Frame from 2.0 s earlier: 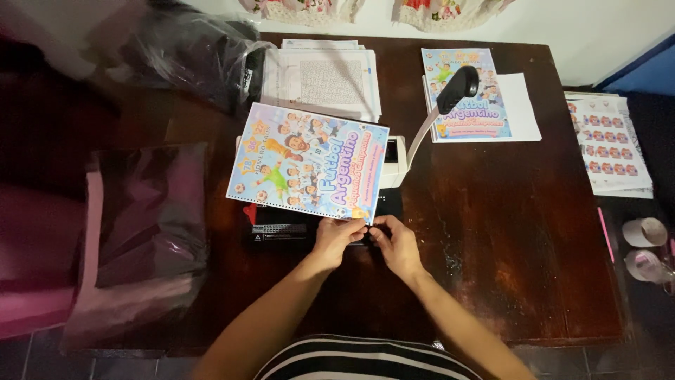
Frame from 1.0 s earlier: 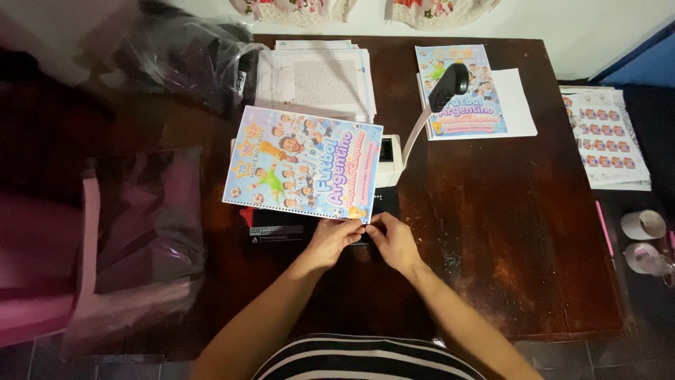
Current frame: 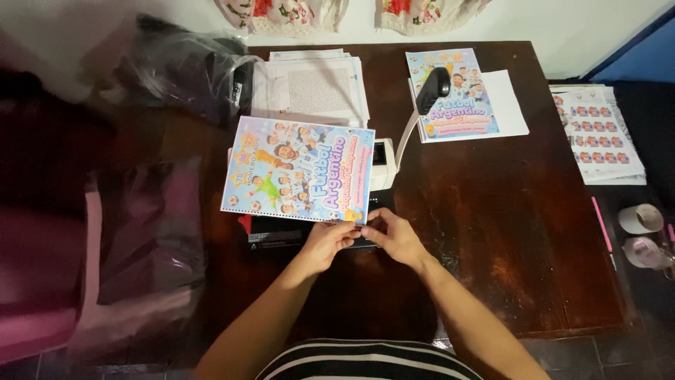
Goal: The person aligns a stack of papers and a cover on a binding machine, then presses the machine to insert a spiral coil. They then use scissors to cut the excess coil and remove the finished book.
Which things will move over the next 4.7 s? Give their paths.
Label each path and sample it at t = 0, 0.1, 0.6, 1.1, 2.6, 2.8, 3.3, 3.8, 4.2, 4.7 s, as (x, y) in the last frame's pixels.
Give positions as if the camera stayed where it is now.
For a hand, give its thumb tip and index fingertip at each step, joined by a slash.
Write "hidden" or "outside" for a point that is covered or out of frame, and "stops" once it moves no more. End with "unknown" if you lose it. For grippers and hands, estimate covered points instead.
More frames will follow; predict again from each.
black spiral coil: (361, 227) (361, 227) (363, 232) (361, 230) (367, 237) (366, 239) (368, 237) (370, 239) (364, 237) (364, 240)
left hand: (350, 222)/(353, 220) (350, 224)/(352, 221) (351, 223)/(352, 221) (351, 225)/(352, 220) (359, 235)/(358, 230) (356, 231)/(356, 230) (356, 230)/(356, 228) (355, 227)/(356, 224) (351, 233)/(352, 233) (351, 235)/(352, 228)
right hand: (363, 230)/(369, 222) (366, 230)/(370, 229) (367, 237)/(368, 230) (366, 232)/(369, 235) (371, 236)/(370, 243) (369, 241)/(373, 235) (377, 233)/(375, 245) (368, 219)/(366, 226) (352, 210)/(350, 206) (355, 207)/(355, 203)

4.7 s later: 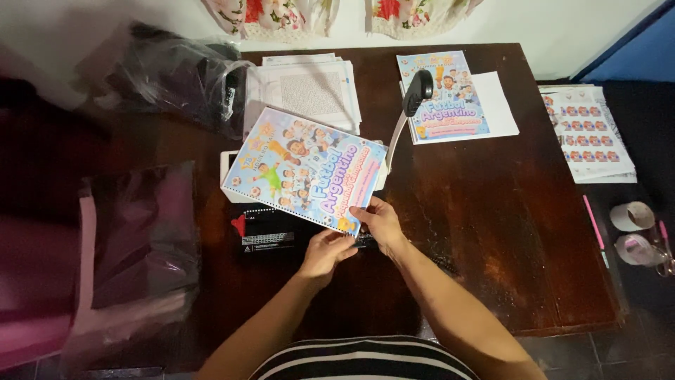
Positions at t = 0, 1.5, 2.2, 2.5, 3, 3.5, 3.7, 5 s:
black spiral coil: (361, 241) (355, 242) (354, 242) (353, 243) stops

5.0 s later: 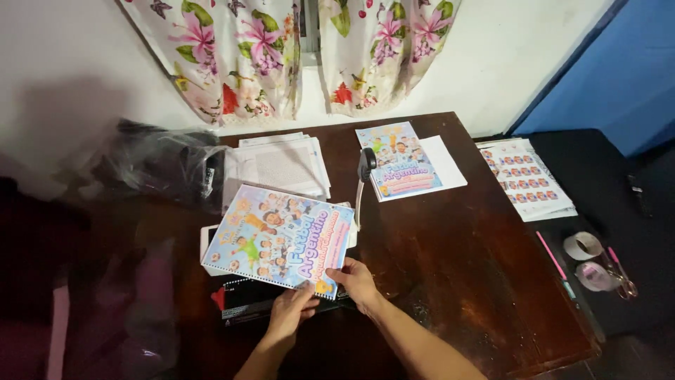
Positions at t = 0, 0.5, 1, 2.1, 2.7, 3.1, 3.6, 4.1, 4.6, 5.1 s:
left hand: (309, 287)/(312, 286) (311, 292)/(313, 287) (310, 296)/(314, 288) (308, 287)/(311, 291) (306, 288)/(307, 296) (302, 287)/(304, 296) (304, 286)/(307, 295) (308, 288)/(311, 289) (301, 290)/(304, 284) (302, 286)/(302, 297)

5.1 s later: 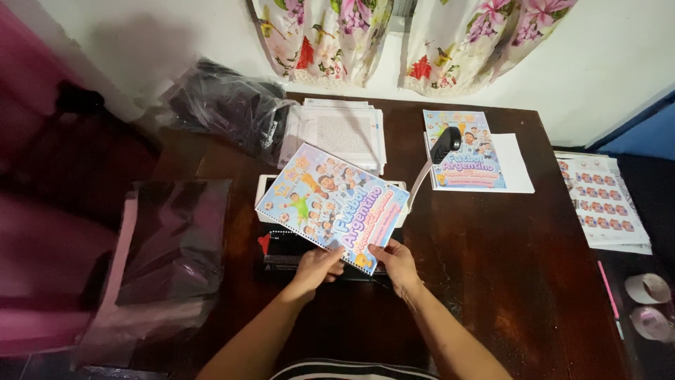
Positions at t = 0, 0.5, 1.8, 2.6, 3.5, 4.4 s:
black spiral coil: (348, 262) (344, 263) (336, 260) (337, 261) (336, 259) (330, 251)
left hand: (341, 250)/(338, 261) (336, 249)/(335, 261) (329, 251)/(329, 263) (331, 254)/(334, 254) (334, 250)/(333, 242) (338, 259)/(341, 253)
right hand: (370, 246)/(367, 242) (368, 248)/(366, 245) (366, 249)/(365, 247) (370, 250)/(368, 247) (377, 230)/(369, 228) (374, 234)/(370, 226)

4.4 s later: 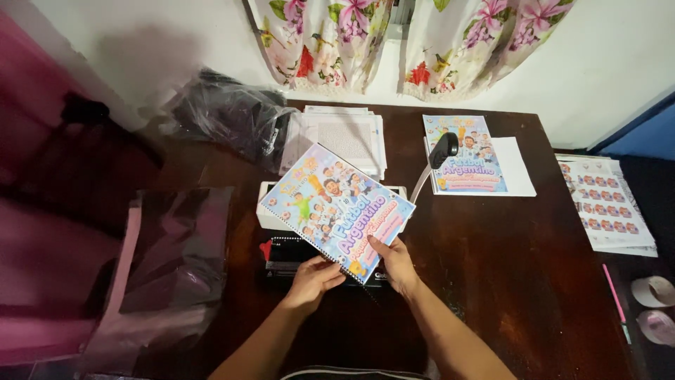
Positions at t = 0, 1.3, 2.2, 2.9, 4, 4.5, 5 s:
left hand: (337, 264)/(340, 258) (358, 273)/(358, 282) (322, 254)/(322, 260) (329, 255)/(332, 254) (333, 251)/(335, 250) (339, 248)/(340, 245) (333, 246)/(335, 249)
right hand: (372, 238)/(368, 230) (370, 239)/(366, 233) (372, 242)/(369, 237) (373, 237)/(370, 231) (386, 274)/(386, 262) (393, 268)/(390, 264) (394, 269)/(394, 270)

